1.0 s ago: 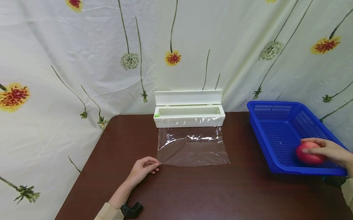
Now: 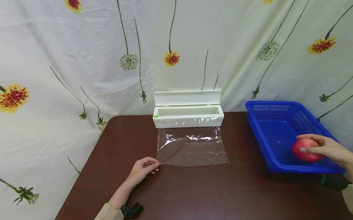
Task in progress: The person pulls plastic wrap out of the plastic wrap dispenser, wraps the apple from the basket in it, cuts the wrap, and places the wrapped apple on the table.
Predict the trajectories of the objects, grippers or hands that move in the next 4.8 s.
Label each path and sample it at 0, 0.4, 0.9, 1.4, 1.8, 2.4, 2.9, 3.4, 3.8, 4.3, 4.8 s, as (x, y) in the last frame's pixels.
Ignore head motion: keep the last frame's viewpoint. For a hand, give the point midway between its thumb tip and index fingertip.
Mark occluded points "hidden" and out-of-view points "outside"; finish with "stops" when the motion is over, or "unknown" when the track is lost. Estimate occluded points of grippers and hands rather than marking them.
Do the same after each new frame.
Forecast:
red apple: (307, 150) (306, 146) (294, 139) (280, 133) (268, 129) (249, 123) (235, 123) (219, 124) (208, 127) (201, 132) (197, 140)
right hand: (288, 142) (287, 138) (277, 133) (264, 127) (253, 123) (235, 119) (220, 120) (204, 122) (194, 126) (186, 131) (182, 139)

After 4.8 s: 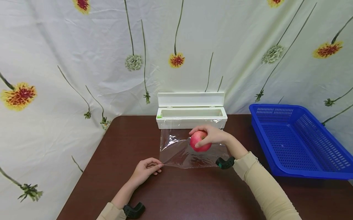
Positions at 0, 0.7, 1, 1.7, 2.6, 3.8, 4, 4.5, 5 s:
red apple: (200, 141) (198, 148) (197, 149) (197, 150) stops
left hand: (155, 165) (155, 165) (155, 165) (155, 165) (155, 165) (153, 159) (153, 159) (151, 157) (152, 153)
right hand: (186, 140) (184, 146) (183, 147) (182, 147) (180, 148) (180, 148) (180, 148) (180, 146) (185, 140)

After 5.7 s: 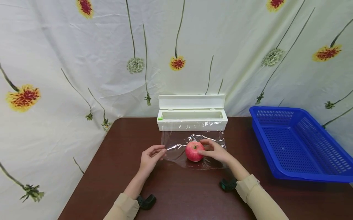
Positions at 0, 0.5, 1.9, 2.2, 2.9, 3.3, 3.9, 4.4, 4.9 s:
left hand: (158, 149) (168, 150) (175, 163) (175, 165) (174, 165) (175, 166) (176, 166) (176, 167) (176, 164)
right hand: (193, 146) (198, 152) (205, 162) (206, 164) (206, 164) (207, 164) (207, 162) stops

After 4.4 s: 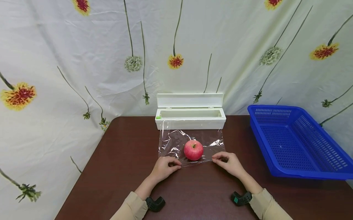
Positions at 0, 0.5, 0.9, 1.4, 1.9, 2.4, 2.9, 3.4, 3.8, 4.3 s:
red apple: (194, 150) (194, 150) (194, 150) (194, 150) (194, 150) (194, 150) (194, 149) (194, 146) (194, 144) (194, 141)
clear plastic wrap sheet: (192, 145) (192, 144) (192, 143) (192, 142) (192, 141) (192, 140) (192, 139) (192, 138) stops
left hand: (174, 166) (174, 163) (174, 158) (175, 154) (177, 151) (178, 149) (179, 147) (179, 143) (179, 139) (177, 137)
right hand: (206, 159) (206, 158) (206, 156) (205, 153) (201, 148) (197, 146) (197, 145) (196, 142) (196, 139) (195, 136)

